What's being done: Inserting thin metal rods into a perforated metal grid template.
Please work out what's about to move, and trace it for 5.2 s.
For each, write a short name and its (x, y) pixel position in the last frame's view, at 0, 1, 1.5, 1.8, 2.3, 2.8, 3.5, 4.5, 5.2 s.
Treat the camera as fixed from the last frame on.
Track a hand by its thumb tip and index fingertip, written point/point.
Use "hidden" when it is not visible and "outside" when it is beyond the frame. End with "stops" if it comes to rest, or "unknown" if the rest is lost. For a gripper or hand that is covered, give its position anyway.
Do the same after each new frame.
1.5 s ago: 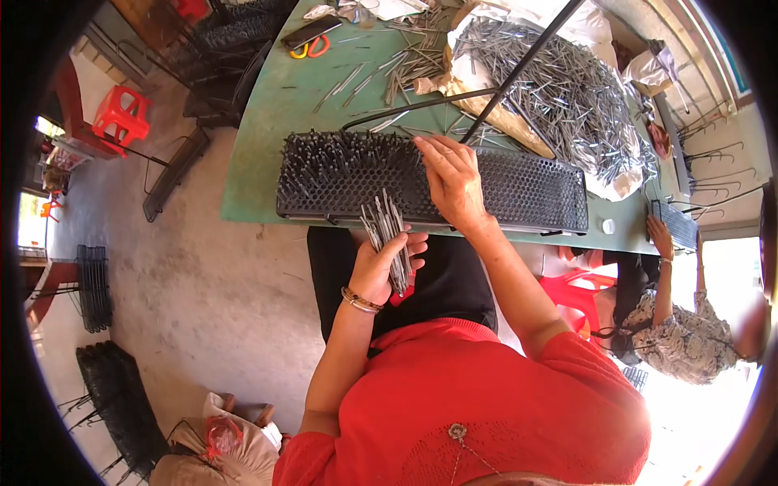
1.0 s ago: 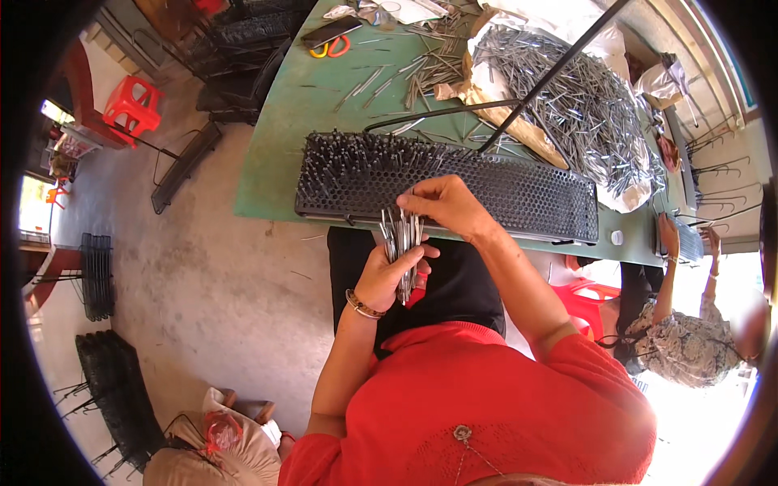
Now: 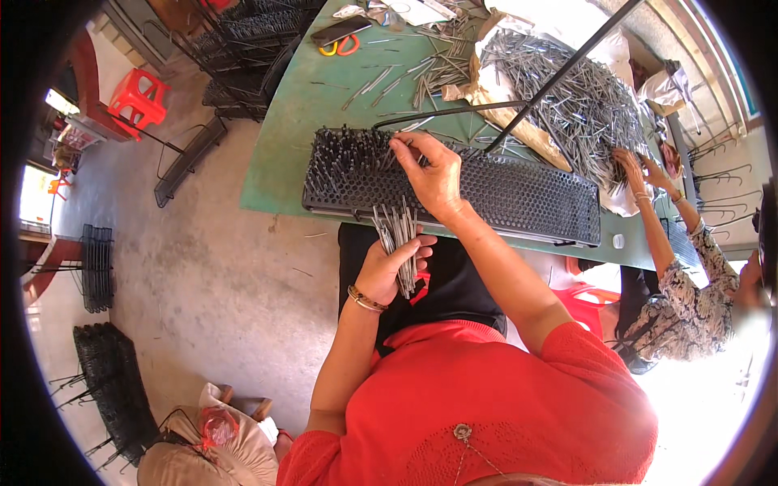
right hand: (396, 146)/(399, 137) (388, 162)/(361, 139) (405, 189)/(408, 177) (412, 188)/(411, 190) (405, 142)/(406, 134) (400, 150)/(403, 137) (399, 164)/(386, 149) (393, 166)/(388, 153) (391, 156)/(395, 150)

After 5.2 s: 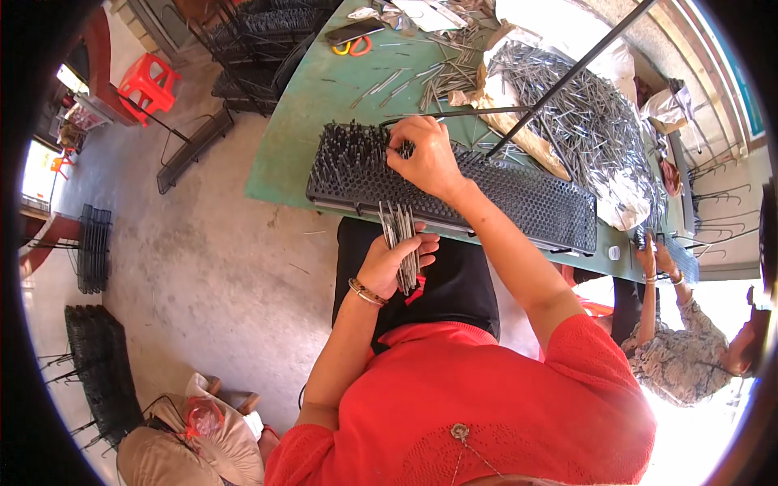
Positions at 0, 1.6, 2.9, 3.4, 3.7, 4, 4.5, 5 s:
right hand: (396, 153)/(400, 148) (441, 170)/(434, 170) (436, 159)/(437, 148) (440, 151)/(444, 141) (435, 155)/(436, 142) (431, 159)/(430, 145) (441, 171)/(444, 166) (440, 158)/(444, 154)

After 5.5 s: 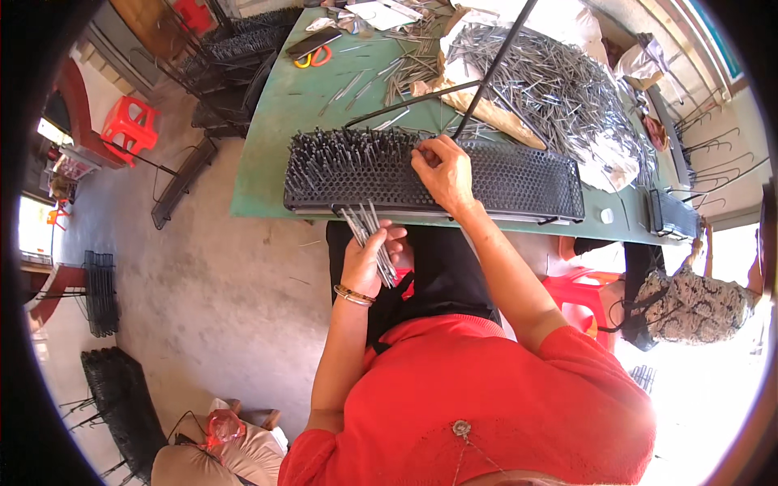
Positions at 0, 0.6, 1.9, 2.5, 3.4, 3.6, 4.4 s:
bundle of thin metal rods: (373, 243) (309, 255) (303, 239) (338, 248) (273, 186) (262, 196) (378, 241)
black perforated metal grid rack: (436, 176) (436, 176) (457, 171) (448, 167) stops
left hand: (383, 231)/(389, 223) (315, 232)/(316, 228) (303, 218)/(305, 216) (340, 231)/(347, 226) (282, 175)/(284, 172) (267, 182)/(272, 178) (389, 232)/(401, 227)
right hand: (417, 153)/(422, 148) (415, 165)/(421, 158) (488, 190)/(490, 177) (398, 162)/(403, 161) (406, 160)/(413, 150) (408, 161)/(413, 151) (401, 166)/(403, 154)

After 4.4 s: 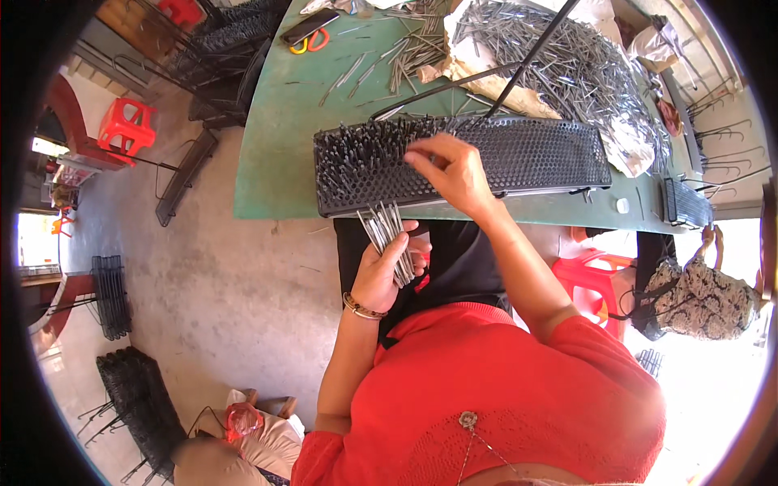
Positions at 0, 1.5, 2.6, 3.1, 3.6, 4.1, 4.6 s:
right hand: (412, 162)/(413, 149) (386, 149)/(386, 140) (385, 169)/(383, 158) (382, 168)/(375, 158) (402, 191)/(401, 190) (395, 138)/(394, 128) (392, 160)/(388, 146)

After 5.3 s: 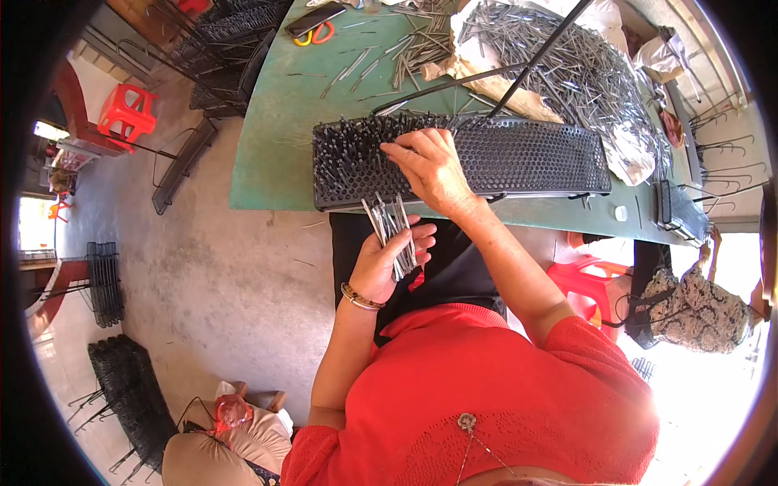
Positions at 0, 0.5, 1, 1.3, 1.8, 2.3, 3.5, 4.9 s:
bundle of thin metal rods: (393, 236) (390, 233) (396, 237) (392, 237) (393, 238) (388, 238) (380, 241) (376, 237)
left hand: (406, 230)/(415, 219) (405, 226)/(416, 213) (412, 230)/(421, 219) (407, 229)/(415, 220) (410, 232)/(418, 221) (401, 227)/(415, 215) (393, 233)/(405, 222) (388, 222)/(402, 215)
right hand: (398, 160)/(390, 145) (400, 196)/(401, 195) (407, 123)/(409, 116) (401, 133)/(402, 121) (399, 152)/(395, 138) (390, 193)/(390, 192) (360, 170)/(353, 155) (399, 137)/(397, 139)

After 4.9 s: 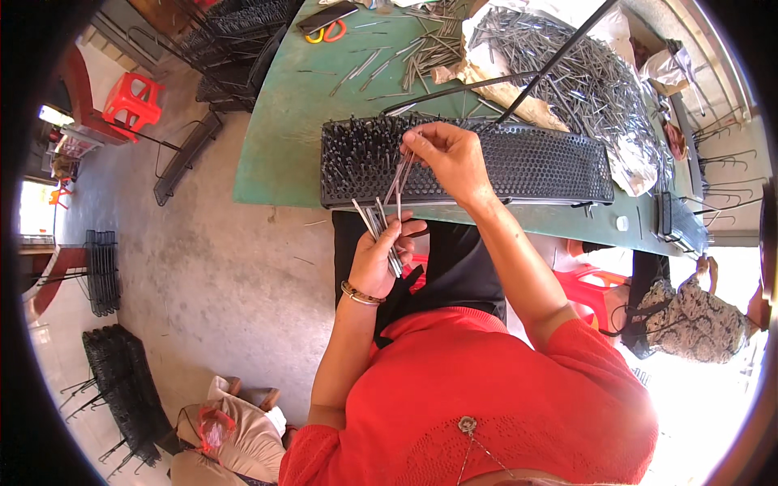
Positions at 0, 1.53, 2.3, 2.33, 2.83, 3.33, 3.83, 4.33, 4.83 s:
bundle of thin metal rods: (381, 237) (382, 243) (382, 244) (381, 244) (381, 247) (367, 246) (371, 247) stops
small bunch of thin metal rods: hidden hidden hidden hidden (400, 232) (372, 162) (367, 162) stops
left hand: (394, 223)/(407, 216) (395, 232)/(407, 229) (395, 231)/(406, 227) (394, 231)/(405, 226) (391, 229)/(415, 227) (374, 227)/(394, 221) (381, 231)/(400, 225) stops
right hand: (409, 138)/(406, 140) (387, 158)/(389, 146) (387, 169)/(382, 153) (387, 168)/(383, 151) (391, 217)/(395, 220) (381, 146)/(384, 144) (373, 154)/(376, 143) (374, 165)/(371, 155) (375, 159)/(371, 151)

